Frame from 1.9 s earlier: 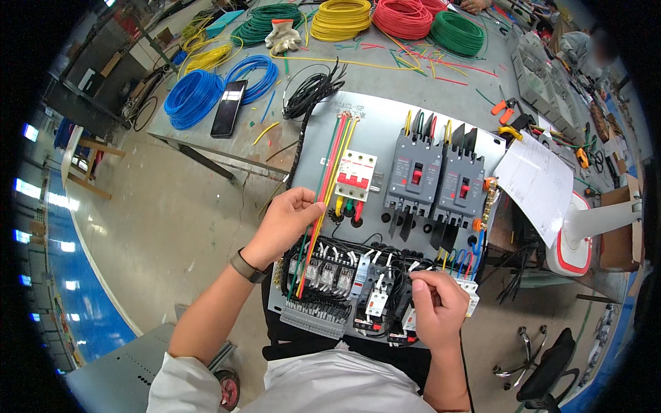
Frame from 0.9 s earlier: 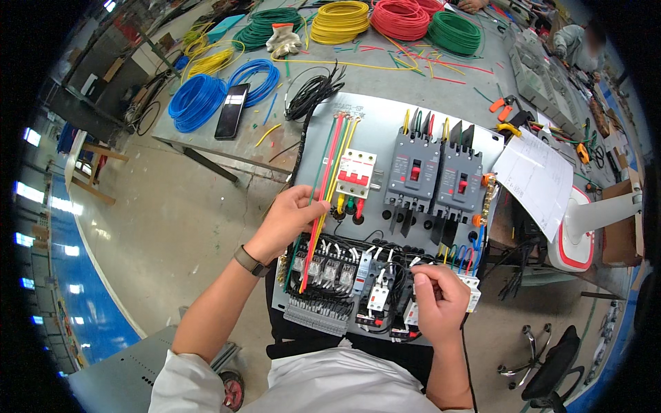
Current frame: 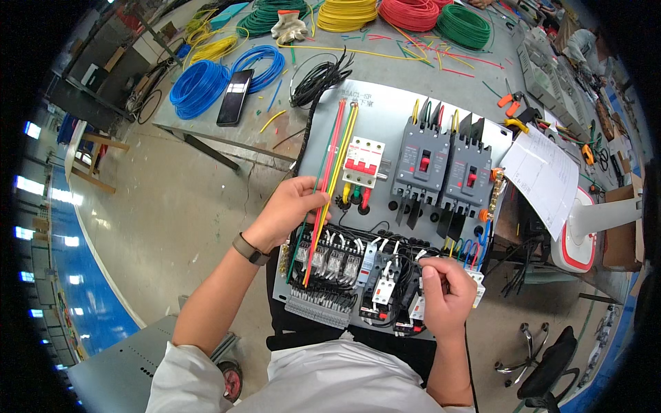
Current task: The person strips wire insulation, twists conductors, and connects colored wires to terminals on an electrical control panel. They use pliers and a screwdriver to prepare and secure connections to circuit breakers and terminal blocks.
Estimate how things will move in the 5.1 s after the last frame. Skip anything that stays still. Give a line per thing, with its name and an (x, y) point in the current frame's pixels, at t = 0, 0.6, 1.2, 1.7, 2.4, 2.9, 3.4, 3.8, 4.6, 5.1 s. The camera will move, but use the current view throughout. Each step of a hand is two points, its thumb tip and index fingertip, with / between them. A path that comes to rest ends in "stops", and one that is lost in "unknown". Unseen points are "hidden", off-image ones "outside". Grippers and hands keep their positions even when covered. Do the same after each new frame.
red, green and yellow wires with ring ends: (326, 193) (326, 196) (326, 199) (326, 197) (326, 197) (328, 199) (324, 201) (326, 204) (325, 212) (325, 211)
thin red, green and yellow wires with white labels: (321, 185) (319, 190) (320, 189) (320, 188) (319, 188) (316, 192) (311, 193) (312, 196) (310, 202) (308, 206)
left hand: (329, 197)/(333, 194) (330, 194)/(334, 197) (330, 192)/(335, 194) (341, 203)/(336, 189) (329, 192)/(333, 190) (324, 196)/(331, 192) (323, 200)/(331, 195) (321, 195)/(330, 194) (319, 200)/(331, 199) (321, 201)/(330, 206)
right hand: (427, 267)/(425, 263) (426, 266)/(425, 262) (427, 266)/(425, 263) (427, 266)/(425, 263) (427, 265)/(426, 260) (326, 237)/(333, 212) (322, 234)/(330, 212) (325, 229)/(330, 215) (316, 229)/(327, 222) (320, 232)/(334, 221)

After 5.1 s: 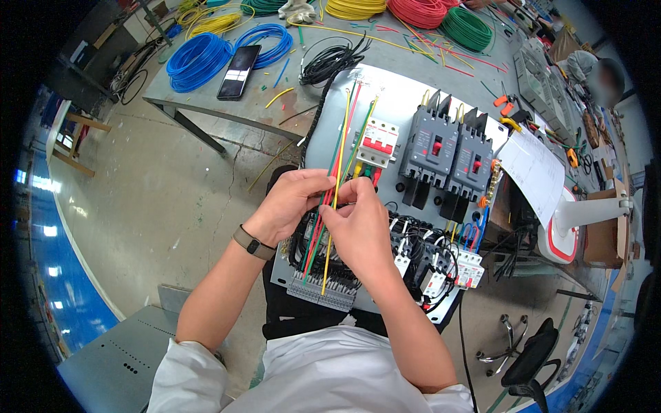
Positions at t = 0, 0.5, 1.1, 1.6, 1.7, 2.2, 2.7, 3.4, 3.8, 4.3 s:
red, green and yellow wires with ring ends: (335, 189) (341, 195) (362, 204) (367, 212) (368, 214) (372, 215) (371, 234) (337, 277) (320, 282) (351, 227)
thin red, green and yellow wires with white labels: (329, 180) (331, 182) (335, 179) (336, 181) (336, 181) (339, 170) stops
left hand: (331, 179)/(339, 185) (330, 176)/(340, 181) (338, 184)/(341, 171) (341, 192)/(342, 171) (339, 191)/(341, 170) (307, 147)/(317, 145) (330, 117)/(386, 140) (263, 140)/(269, 227) (222, 115)/(226, 210) (354, 223)/(370, 206)
right hand: (330, 210)/(345, 199) (337, 204)/(346, 195) (360, 237)/(365, 197) (368, 267)/(364, 230) (371, 271)/(367, 234) (382, 285)/(374, 249) (387, 304)/(378, 276) (368, 321)/(351, 298) (356, 327)/(336, 320) (372, 291)/(352, 288)

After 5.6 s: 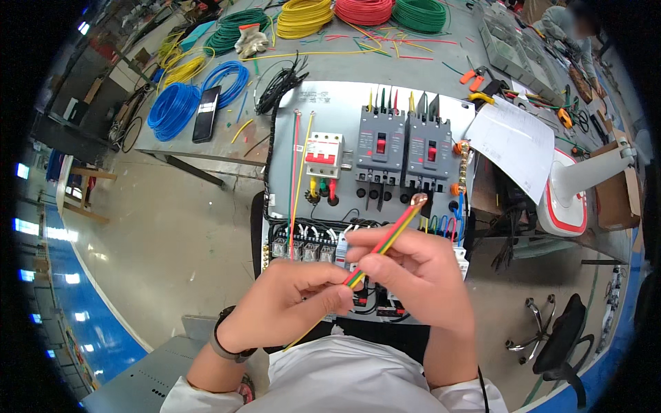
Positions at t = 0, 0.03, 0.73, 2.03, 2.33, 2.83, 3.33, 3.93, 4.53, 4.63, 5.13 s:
red, green and yellow wires with ring ends: (356, 277) (357, 277) (354, 262) (358, 256) (358, 256) (362, 254) (357, 253) (356, 256) stops
left hand: (342, 290)/(352, 286) (346, 293)/(355, 289) (333, 281)/(341, 279) (328, 280)/(335, 279) (327, 280)/(336, 277) (340, 274)/(343, 273) (336, 272)/(339, 273) stops
right hand: (374, 255)/(363, 243) (365, 261)/(355, 252) (377, 232)/(369, 223) (377, 234)/(368, 231) (377, 235)/(370, 231) (375, 234)/(367, 230) (381, 229)/(363, 227) (376, 236)/(363, 235) (373, 239)/(363, 237) stops

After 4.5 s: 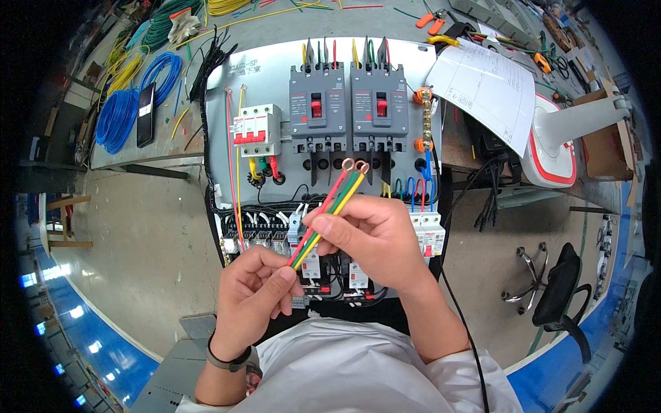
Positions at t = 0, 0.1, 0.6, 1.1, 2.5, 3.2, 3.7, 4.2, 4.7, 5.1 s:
red, green and yellow wires with ring ends: (306, 247) (306, 247) (305, 251) (304, 245) (289, 257) stops
right hand: (317, 224)/(308, 221) (317, 224)/(307, 222) (320, 223)/(311, 223) (323, 217)/(314, 218) (332, 205)/(317, 199) (327, 207)/(322, 211) (325, 210)/(321, 213) (323, 210)/(324, 218) (323, 210)/(323, 219) (325, 206)/(314, 201)

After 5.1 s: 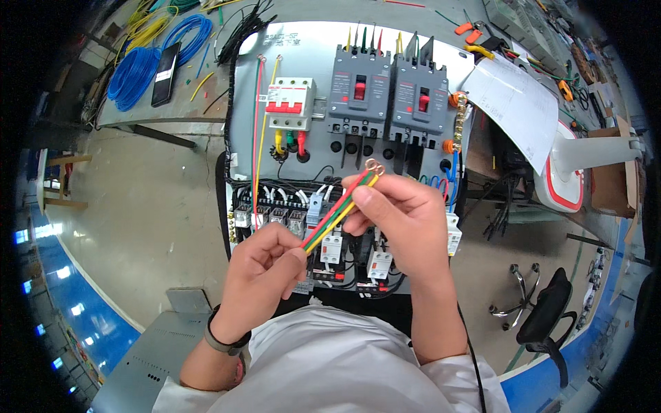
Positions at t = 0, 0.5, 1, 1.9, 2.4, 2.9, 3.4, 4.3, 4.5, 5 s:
right hand: (359, 190)/(346, 183) (362, 191)/(353, 188) (363, 192)/(353, 187) (360, 200)/(351, 197) (362, 196)/(351, 192) (365, 196)/(353, 190) (374, 195)/(360, 173) (361, 203)/(352, 201) stops

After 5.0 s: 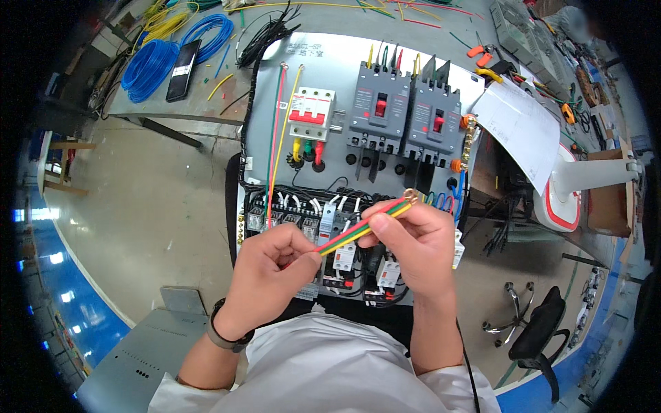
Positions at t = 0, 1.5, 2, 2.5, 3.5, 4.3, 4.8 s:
right hand: (378, 217)/(367, 212) (360, 219)/(354, 214) (366, 224)/(356, 215) (364, 219)/(358, 219) (364, 213)/(356, 214) (347, 238)/(341, 226) (348, 240)/(346, 228)

